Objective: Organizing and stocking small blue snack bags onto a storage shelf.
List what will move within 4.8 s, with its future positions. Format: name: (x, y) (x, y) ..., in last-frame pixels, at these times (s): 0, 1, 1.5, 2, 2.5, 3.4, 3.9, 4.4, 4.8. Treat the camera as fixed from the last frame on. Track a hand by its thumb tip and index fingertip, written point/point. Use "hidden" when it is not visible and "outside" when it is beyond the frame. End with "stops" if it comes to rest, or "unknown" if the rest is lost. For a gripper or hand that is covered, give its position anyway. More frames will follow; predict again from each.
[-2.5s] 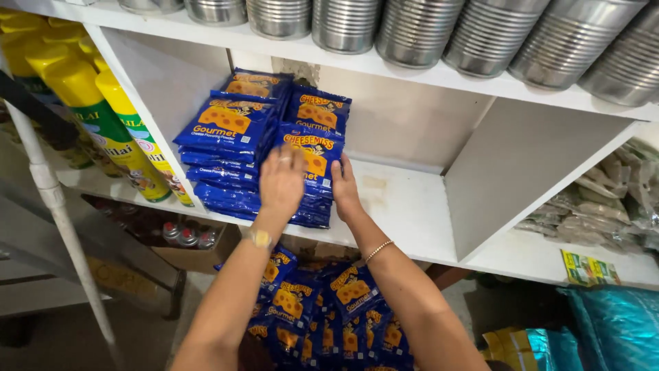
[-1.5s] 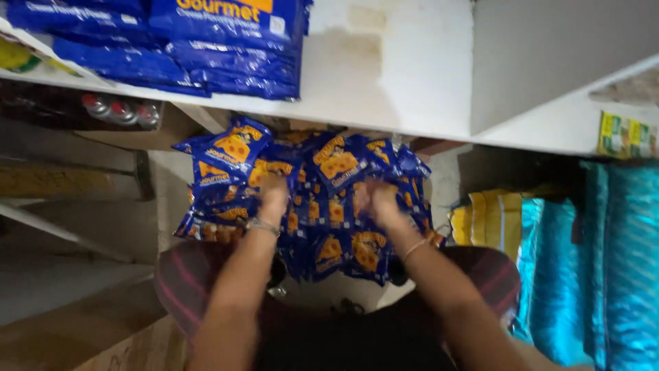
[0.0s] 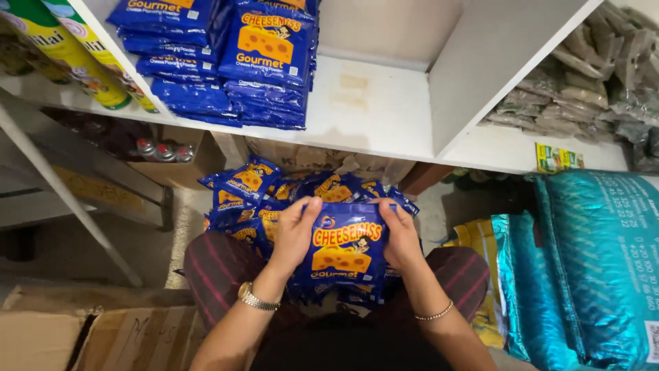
blue Cheesemiss bag: (343, 247) (337, 235) (341, 225) (356, 199) (337, 223) (341, 244) (343, 240) (335, 220) (326, 185)
left hand: (315, 197)/(323, 206) (311, 203)/(316, 207) (317, 213)/(313, 208) (313, 213)/(317, 218) (308, 220)/(318, 216) (317, 206)/(322, 206) (313, 207)/(323, 208) (311, 216)/(298, 203) (304, 186)/(286, 166)
right hand: (381, 205)/(372, 203) (352, 233)/(357, 218) (366, 213)/(362, 204) (380, 204)/(381, 191) (366, 219)/(374, 200) (366, 216)/(355, 215) (368, 206)/(356, 213) (350, 222)/(362, 193) (353, 202)/(374, 166)

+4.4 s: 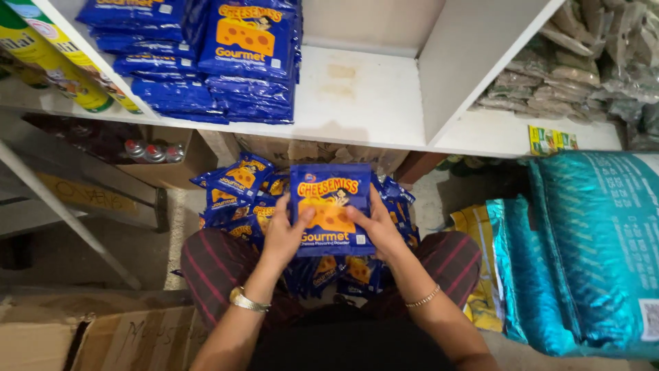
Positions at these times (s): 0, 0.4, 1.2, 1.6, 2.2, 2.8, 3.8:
blue Cheesemiss bag: (331, 209) (316, 174) (293, 20) outside outside hidden outside
blue Cheesemiss bag: hidden hidden hidden hidden hidden (322, 230) (298, 229)
left hand: (306, 206)/(293, 194) (297, 175)/(279, 156) (258, 35)/outside outside outside (304, 170)/(301, 147) (288, 229)/(301, 233)
right hand: (345, 210)/(357, 182) (347, 190)/(368, 154) (330, 36)/(337, 8) outside outside (379, 160)/(377, 155) (325, 254)/(334, 251)

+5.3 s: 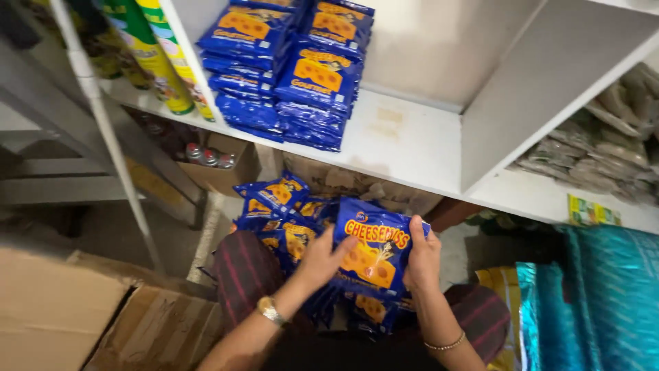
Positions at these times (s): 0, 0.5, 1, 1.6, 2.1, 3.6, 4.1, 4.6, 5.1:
blue Cheesemiss bag: (372, 250) (357, 237) (367, 240) (369, 259) (365, 252) (358, 220) (370, 240) (371, 248) (385, 258)
left hand: (349, 232)/(344, 229) (341, 226)/(337, 221) (341, 225)/(340, 225) (344, 208)/(345, 214) (342, 208)/(348, 214) (320, 203)/(317, 210) (329, 210)/(340, 214) (328, 211)/(328, 211) (329, 222)/(327, 227)
right hand: (414, 220)/(401, 223) (379, 252)/(378, 243) (391, 241)/(387, 232) (406, 218)/(401, 221) (406, 220)/(398, 223) (398, 227)/(390, 235) (416, 215)/(400, 217) (418, 218)/(411, 224) (423, 223)/(417, 232)

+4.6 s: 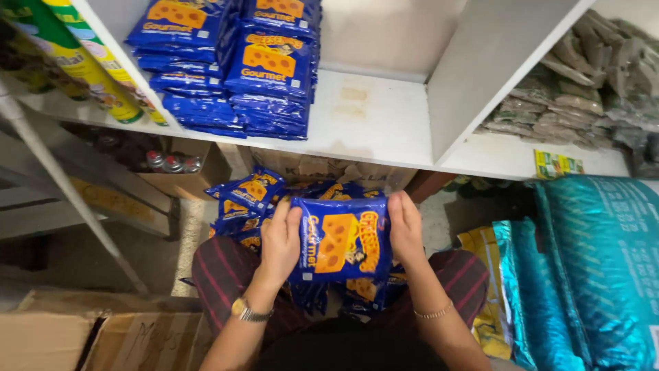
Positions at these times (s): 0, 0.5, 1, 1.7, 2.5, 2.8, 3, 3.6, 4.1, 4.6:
blue Cheesemiss bag: (341, 240) (351, 250) (337, 233) (344, 214) (338, 212) (326, 214) (330, 211) (335, 232) (314, 134) (280, 50)
left hand: (298, 207)/(298, 206) (300, 218)/(299, 222) (292, 190)/(303, 200) (294, 208)/(293, 211) (296, 203)/(309, 203) (292, 217)/(305, 210) (274, 228)/(283, 237) (297, 211)/(306, 216) (284, 155)/(270, 118) (253, 68)/(254, 51)
right hand: (390, 200)/(384, 208) (396, 205)/(391, 215) (382, 216)/(365, 217) (394, 208)/(392, 206) (381, 206)/(361, 208) (372, 224)/(346, 214) (364, 206)/(358, 197) (355, 209)/(365, 190) (345, 154)/(350, 118) (306, 64)/(313, 39)

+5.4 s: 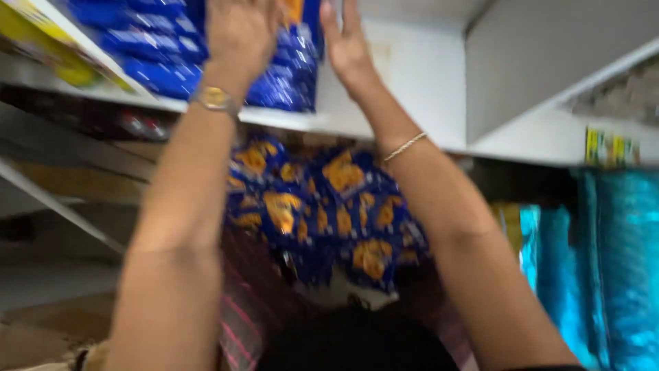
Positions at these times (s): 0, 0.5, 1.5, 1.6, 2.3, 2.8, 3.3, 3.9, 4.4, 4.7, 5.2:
blue Cheesemiss bag: (283, 15) (275, 7) outside stops
blue Cheesemiss bag: hidden hidden (333, 224) (337, 217) (355, 252) (332, 250) (343, 238) (334, 214) (344, 223) (346, 251) (356, 257)
left hand: (279, 21)/(270, 2) (315, 227)/(311, 216) (314, 211)/(322, 204) (329, 217)/(327, 199) (321, 208)/(323, 209) (315, 209)/(318, 208) (315, 191)/(310, 198) (307, 197)/(297, 192) (305, 205)/(315, 196) (306, 202)/(313, 211) (330, 220)/(321, 228)
right hand: (327, 10)/outside (357, 221)/(359, 217) (371, 231)/(368, 233) (370, 236)/(367, 237) (407, 193)/(395, 200) (378, 221)/(368, 209) (394, 210)/(392, 211) (360, 216)/(355, 218) (430, 216)/(408, 205) (389, 203)/(382, 203) (399, 209)/(389, 215)

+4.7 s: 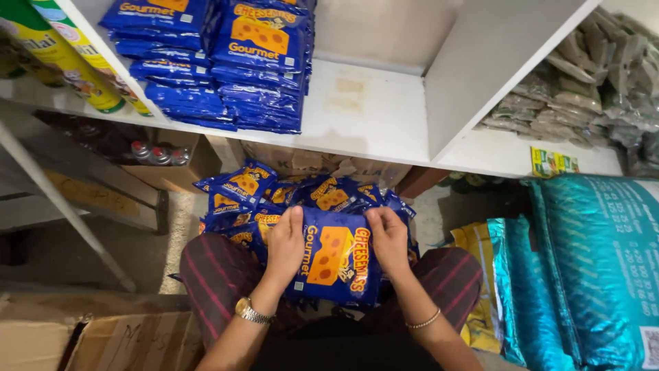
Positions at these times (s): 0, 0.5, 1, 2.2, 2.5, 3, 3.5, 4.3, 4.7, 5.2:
blue Cheesemiss bag: (335, 257) (345, 264) (335, 254) (335, 235) (340, 245) (341, 239) (339, 229) (336, 228) (338, 202) (332, 231)
left hand: (297, 208)/(303, 220) (318, 222)/(311, 232) (304, 213)/(304, 222) (293, 215)/(303, 220) (298, 233)/(310, 232) (296, 228)/(300, 231) (300, 231)/(311, 232) (289, 230)/(288, 238) (305, 223)/(320, 215) (298, 224)/(306, 216)
right hand: (372, 212)/(366, 214) (382, 222)/(375, 229) (385, 222)/(375, 232) (383, 216)/(373, 218) (385, 219)/(374, 223) (381, 221)/(380, 222) (385, 210)/(375, 214) (383, 216)/(374, 216) (401, 220)/(360, 206) (349, 218)/(346, 198)

